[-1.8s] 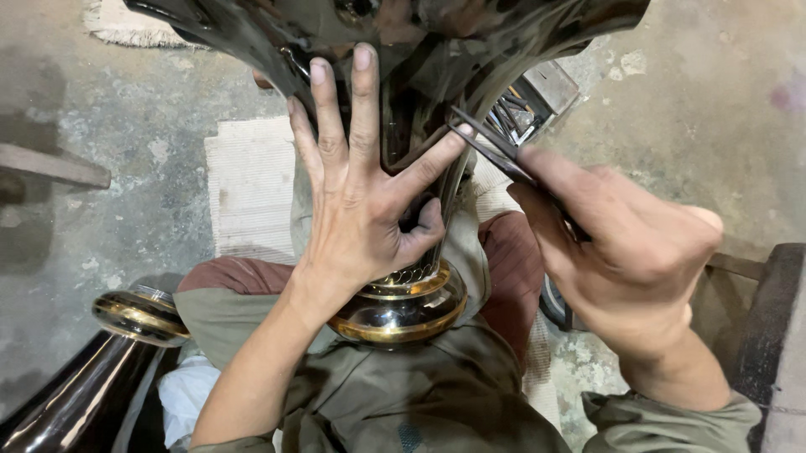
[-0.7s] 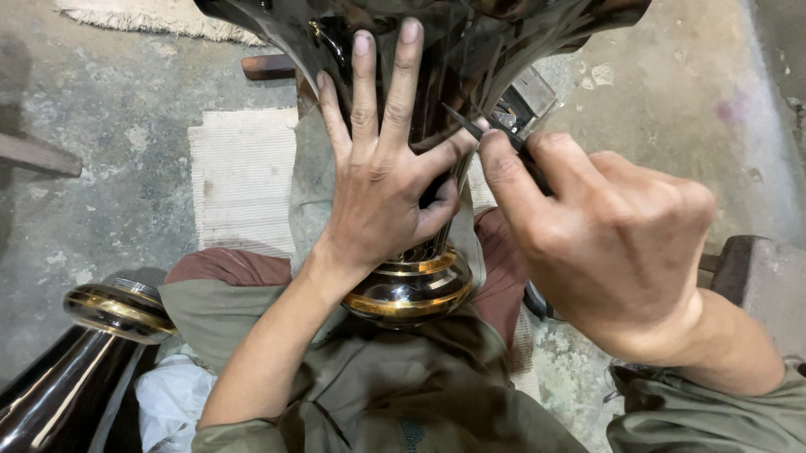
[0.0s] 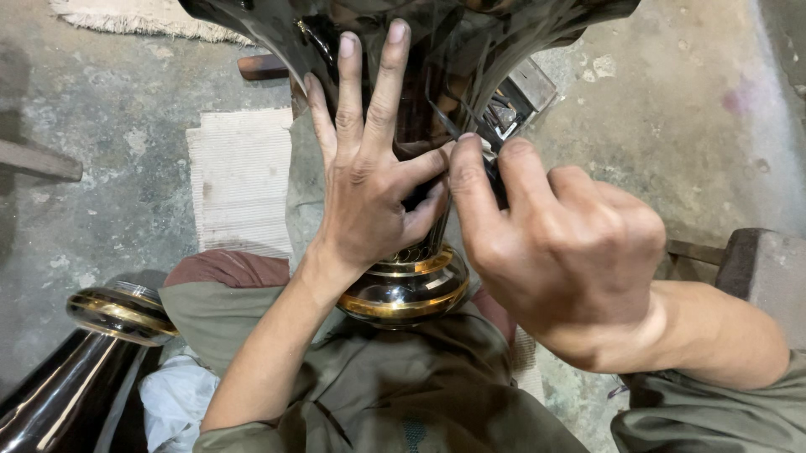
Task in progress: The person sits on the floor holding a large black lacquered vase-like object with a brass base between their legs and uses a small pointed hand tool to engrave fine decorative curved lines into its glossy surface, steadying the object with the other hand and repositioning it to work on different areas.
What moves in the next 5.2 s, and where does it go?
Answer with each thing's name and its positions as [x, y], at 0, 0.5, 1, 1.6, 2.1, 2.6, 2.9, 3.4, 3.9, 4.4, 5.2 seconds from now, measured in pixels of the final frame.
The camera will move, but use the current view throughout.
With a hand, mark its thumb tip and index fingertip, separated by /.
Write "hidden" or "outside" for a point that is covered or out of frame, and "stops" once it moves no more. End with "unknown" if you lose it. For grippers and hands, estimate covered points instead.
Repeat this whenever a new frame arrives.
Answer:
large black flared vase with brass bands: [416, 111] [413, 110] [402, 112] [401, 114] [401, 113] [402, 111] [402, 115] [403, 113] [402, 104] [388, 105] [423, 115]
dark metal divider compass: [491, 161] [492, 170] [512, 163] [540, 153] [545, 142] [547, 135] [548, 133] [605, 124] [636, 31] [406, 16] [605, 96]
left hand: [449, 170]/[450, 168] [432, 160]/[405, 120] [426, 179]/[441, 105] [426, 180]/[451, 111] [427, 178]/[447, 115] [427, 177]/[446, 115] [430, 175]/[450, 112] [425, 179]/[334, 74] [392, 184]/[278, 84] [339, 165]/[346, 94] [437, 194]/[358, 73]
right hand: [491, 161]/[475, 133] [496, 165]/[474, 154] [523, 171]/[502, 160] [530, 155]/[547, 173] [541, 158]/[574, 157] [553, 143]/[595, 138] [555, 139]/[586, 118] [606, 107]/[623, 112] [599, 2]/[610, 9] [459, 4]/[463, 5] [593, 82]/[608, 59]

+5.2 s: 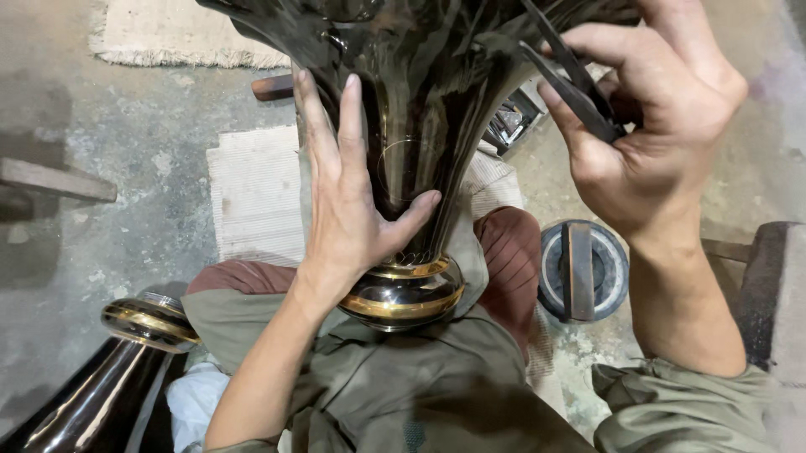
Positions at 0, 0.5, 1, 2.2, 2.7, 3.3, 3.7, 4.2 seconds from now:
dark metal divider compass: [579, 88] [563, 160] [551, 161] [534, 156] [513, 147] [503, 158] [492, 157] [494, 180]
left hand: [432, 196]/[341, 84] [433, 203]/[458, 147] [446, 194]/[464, 133] [446, 194]/[472, 133] [446, 189]/[477, 129] [446, 183]/[480, 121] [449, 180]/[479, 130] [442, 196]/[428, 172]
right hand: [567, 75]/[578, 51] [541, 171]/[581, 121] [533, 170]/[565, 140] [518, 165]/[541, 137] [525, 164]/[524, 142] [510, 168]/[485, 131] [493, 158]/[476, 128] [506, 183]/[481, 160]

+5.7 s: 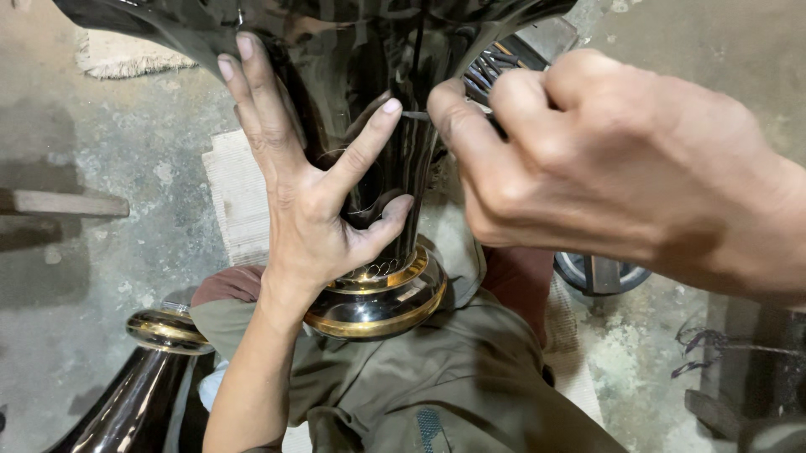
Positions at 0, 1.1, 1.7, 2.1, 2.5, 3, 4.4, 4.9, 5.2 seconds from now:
large black flared vase with brass bands: [353, 116] [342, 107] [332, 133] [312, 119] [324, 109] [326, 110] [337, 111] stops
dark metal divider compass: [485, 126] outside [165, 15] [258, 7] [447, 122] [403, 148] [373, 141] [338, 123] [313, 136]
left hand: [409, 197]/[396, 109] [340, 189]/[230, 77] [286, 186]/[319, 120] [292, 184]/[243, 92] [367, 178]/[345, 137] [386, 177]/[379, 104] [397, 184]/[391, 111] [396, 180]/[389, 110] [392, 176]/[380, 122]
right hand: [521, 142]/[575, 117] outside [218, 43]/outside [285, 23]/outside [417, 138]/[431, 55] [415, 164]/[386, 117] [394, 168]/[357, 132] [387, 160]/[363, 128] [360, 163]/[346, 134]

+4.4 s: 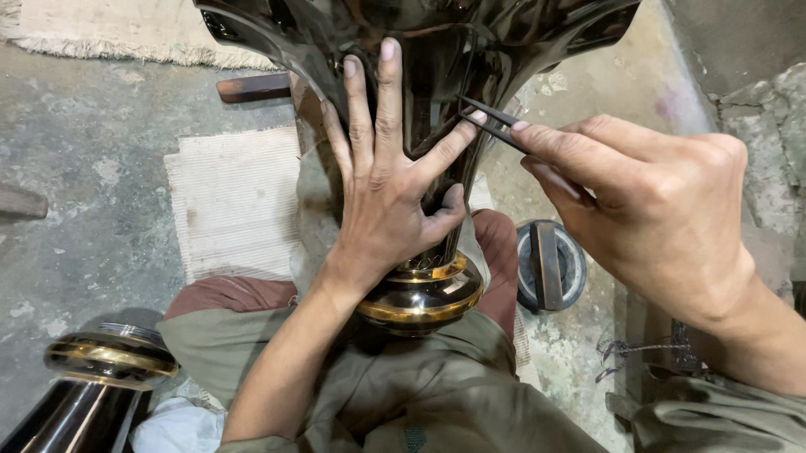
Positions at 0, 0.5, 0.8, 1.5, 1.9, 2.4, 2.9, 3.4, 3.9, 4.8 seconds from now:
dark metal divider compass: [523, 141] [483, 126] [466, 132] [498, 131] [496, 130] [500, 137] [490, 138] [485, 152] [507, 166] [521, 141]
left hand: [456, 192]/[482, 129] [459, 188]/[483, 128] [461, 183]/[473, 135] [459, 191]/[490, 119] [460, 188]/[491, 119] [462, 178]/[484, 131] [467, 182]/[482, 132] [470, 187]/[474, 147] [459, 198]/[469, 167] [445, 204]/[456, 162]
right hand: [528, 164]/[519, 131] [527, 157]/[503, 132] [509, 156]/[502, 133] [534, 155]/[510, 129] [532, 154]/[511, 134] [532, 152]/[476, 108] [503, 152]/[469, 112] [491, 166]/[466, 118] [538, 190]/[496, 160] [548, 167]/[563, 152]

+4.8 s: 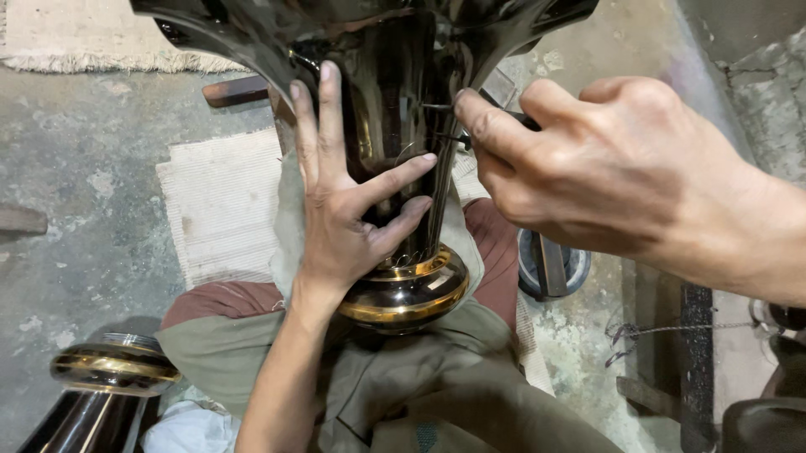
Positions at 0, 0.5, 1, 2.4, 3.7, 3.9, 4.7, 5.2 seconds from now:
large black flared vase with brass bands: [390, 123] [385, 121] [376, 116] [382, 123] [391, 115] [394, 109] [400, 106] [400, 106]
dark metal divider compass: [491, 132] [492, 119] [434, 101] outside [563, 134] [540, 133] [518, 126] [512, 123]
left hand: [424, 199]/[429, 157] [414, 207]/[417, 160] [405, 205]/[408, 162] [313, 176]/[337, 144] [393, 168]/[399, 121] [401, 171]/[444, 122] [422, 154]/[459, 107] [422, 154]/[461, 109]
right hand: [520, 157]/[535, 140] [539, 131]/[588, 117] [503, 120]/[553, 101] outside [535, 149]/[567, 100] [525, 152]/[545, 105] [523, 145]/[527, 104] [523, 149]/[524, 108]

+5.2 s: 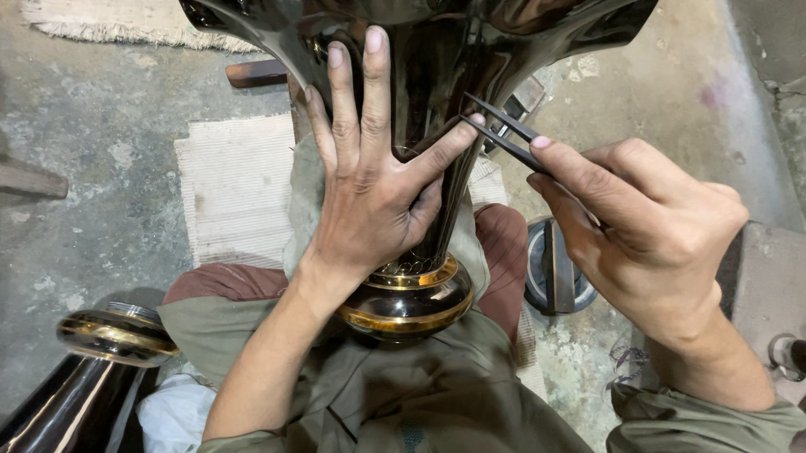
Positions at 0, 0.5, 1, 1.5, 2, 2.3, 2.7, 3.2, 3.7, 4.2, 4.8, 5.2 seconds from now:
large black flared vase with brass bands: [418, 116] [420, 113] [420, 115] [420, 117] [420, 118] [419, 120] [413, 124] [411, 118] [407, 117] [405, 118] [400, 115] [413, 113]
dark metal divider compass: [529, 151] [529, 151] [511, 147] [490, 150] [496, 165] [499, 179] [512, 185] [534, 164] [552, 153] [538, 144] [667, 63] [593, 38]
left hand: [435, 166]/[480, 126] [437, 165]/[483, 126] [440, 168]/[482, 128] [452, 164]/[479, 143] [466, 170]/[485, 139] [452, 190]/[451, 175] [446, 178]/[415, 98] [436, 187]/[464, 116] [426, 188]/[452, 122] [426, 188]/[446, 123] [411, 209]/[298, 106] [406, 211]/[303, 96]
right hand: [538, 177]/[543, 138] [542, 179]/[542, 138] [539, 173]/[523, 141] [525, 190]/[499, 141] [500, 184]/[482, 141] [482, 207]/[475, 165] [525, 205]/[498, 176] [553, 182]/[567, 187] [571, 155]/[613, 165] [591, 152]/[638, 165] [601, 68]/[637, 57] [589, 15]/[593, 33]

